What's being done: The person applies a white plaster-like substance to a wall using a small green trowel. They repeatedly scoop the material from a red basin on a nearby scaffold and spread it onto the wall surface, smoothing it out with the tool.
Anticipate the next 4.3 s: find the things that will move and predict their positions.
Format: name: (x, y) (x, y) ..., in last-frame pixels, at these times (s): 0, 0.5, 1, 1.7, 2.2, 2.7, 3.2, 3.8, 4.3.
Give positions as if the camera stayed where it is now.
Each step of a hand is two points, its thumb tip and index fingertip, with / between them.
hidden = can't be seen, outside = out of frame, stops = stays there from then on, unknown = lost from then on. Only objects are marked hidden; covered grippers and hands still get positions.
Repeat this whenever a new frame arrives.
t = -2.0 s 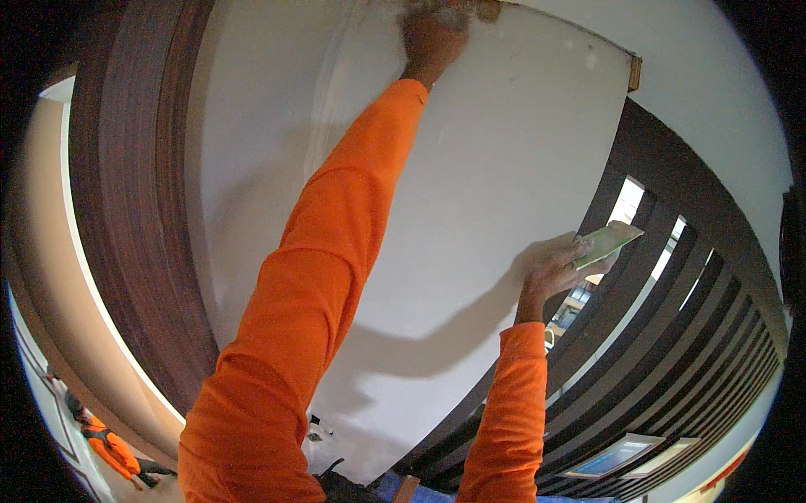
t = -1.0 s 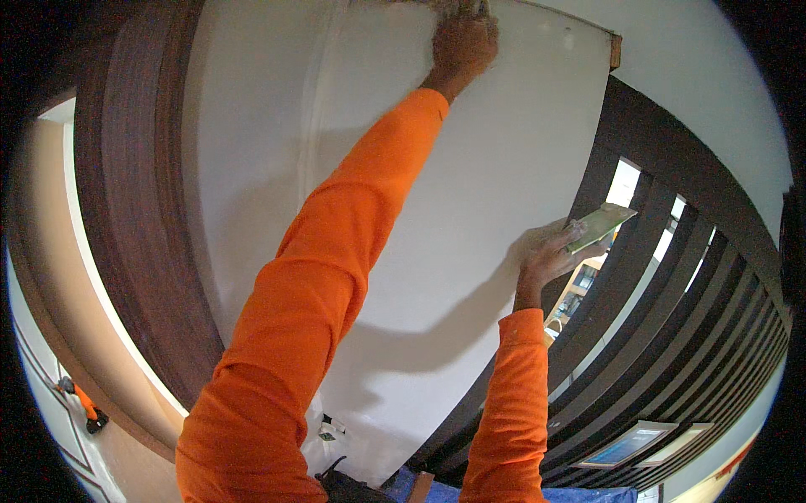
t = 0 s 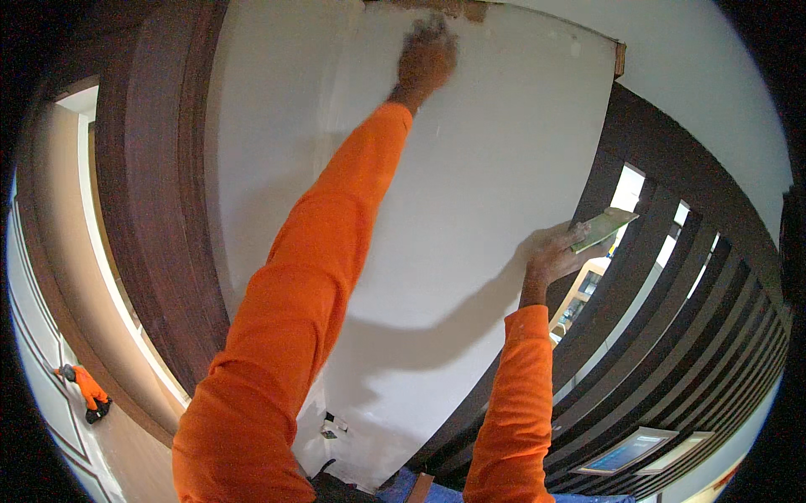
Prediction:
green flat plastic trowel: (603, 229) (596, 242) (598, 253) (596, 242) (611, 245) (270, 293) (289, 300) (266, 321) (288, 333)
left hand: (458, 50)/(448, 26) (427, 31)/(403, 14) (421, 12)/(405, 11) (454, 176)/(429, 136) (370, 416)/(376, 400) (138, 277)/(116, 263) (137, 286)/(117, 264) (127, 288)/(111, 261) (128, 290)/(113, 265)
right hand: (579, 220)/(611, 235) (587, 237)/(601, 245) (587, 248)/(603, 257) (579, 243)/(596, 249) (573, 261)/(592, 259) (268, 325)/(270, 291) (292, 295)/(290, 289) (282, 351)/(273, 319) (286, 332)/(288, 318)

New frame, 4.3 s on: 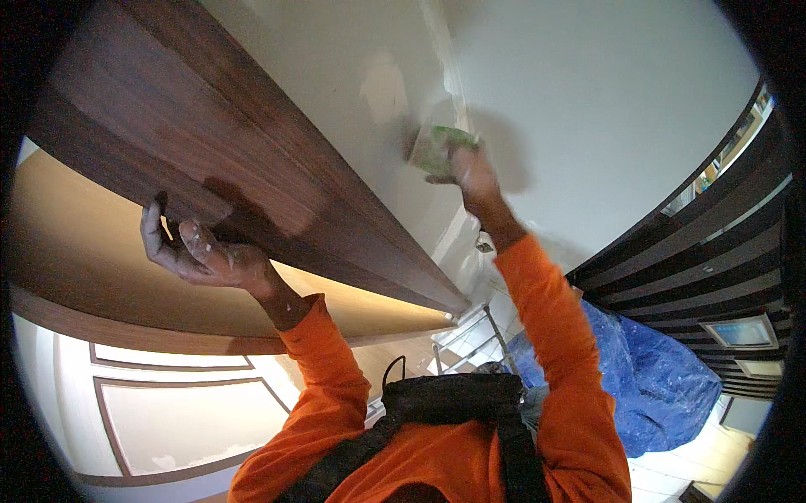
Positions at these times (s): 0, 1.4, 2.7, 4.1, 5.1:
green flat plastic trowel: (440, 150) (351, 79) hidden (448, 168) (394, 93)
left hand: (186, 217)/(157, 204) (184, 224)/(151, 201) (180, 221)/(151, 206) (220, 201)/(166, 206) (190, 224)/(160, 212)
right hand: (437, 149)/(434, 131) (428, 133)/(368, 108) outside (484, 180)/(455, 160) (405, 64)/(379, 75)

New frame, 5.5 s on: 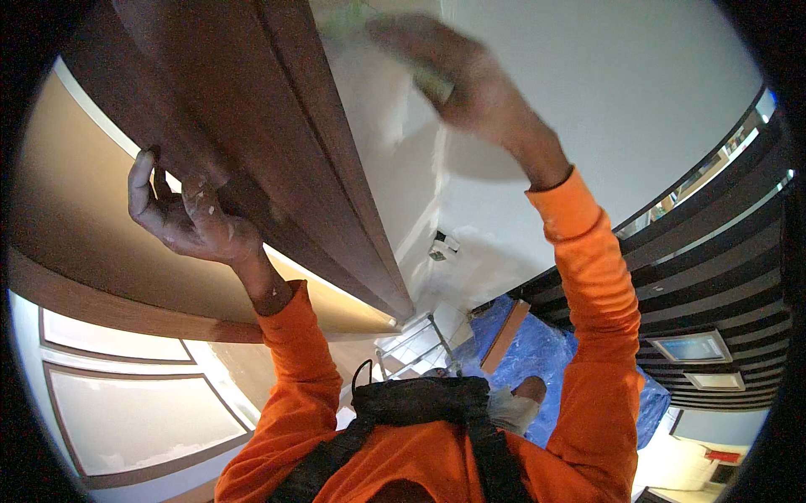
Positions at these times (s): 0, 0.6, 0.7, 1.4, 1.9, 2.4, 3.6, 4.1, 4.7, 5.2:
green flat plastic trowel: (371, 38) (400, 100) (393, 155) outside (458, 147) (428, 185) (389, 134) (425, 75) (434, 218) (509, 329)
left hand: (185, 177)/(148, 158) (175, 176)/(138, 161) (179, 181)/(139, 166) (206, 181)/(152, 178) (228, 175)/(162, 174) (229, 175)/(161, 175) (226, 188)/(165, 180) (228, 194)/(176, 183) (223, 205)/(174, 182) (220, 197)/(187, 185)
right hand: (419, 86)/(384, 39) (423, 154)/(405, 103) (417, 184)/(406, 141) outside (458, 175)/(452, 157) (428, 183)/(426, 176) (398, 161)/(409, 120) (458, 48)/(434, 52) (442, 229)/(423, 207) (520, 339)/(517, 325)

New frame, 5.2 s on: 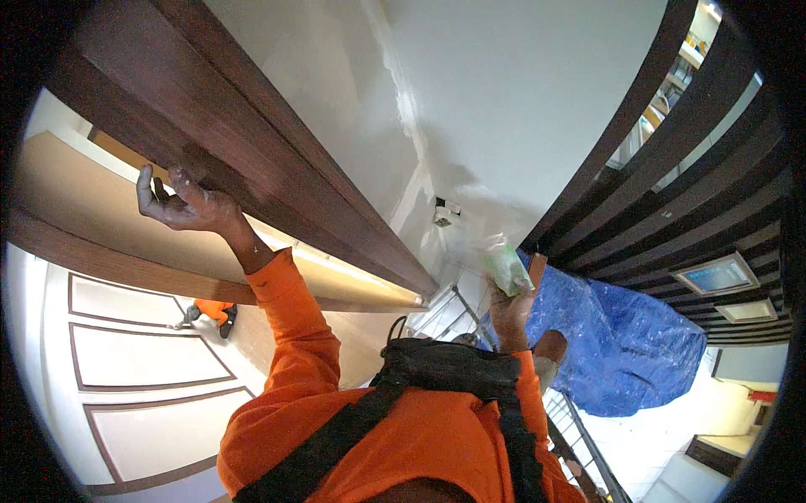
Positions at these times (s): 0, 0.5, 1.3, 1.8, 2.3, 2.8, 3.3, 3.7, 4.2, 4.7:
green flat plastic trowel: (504, 268) (557, 273) (646, 489) outside outside outside outside (656, 444) (263, 98) outside
metal putty knife with handle: hidden hidden outside hidden hidden outside outside (604, 496) (705, 144) hidden
left hand: (172, 170)/(152, 171) (519, 297)/(526, 258) (643, 485)/(657, 475) outside unknown
right hand: (517, 276)/(513, 262) (548, 305)/(561, 290) unknown

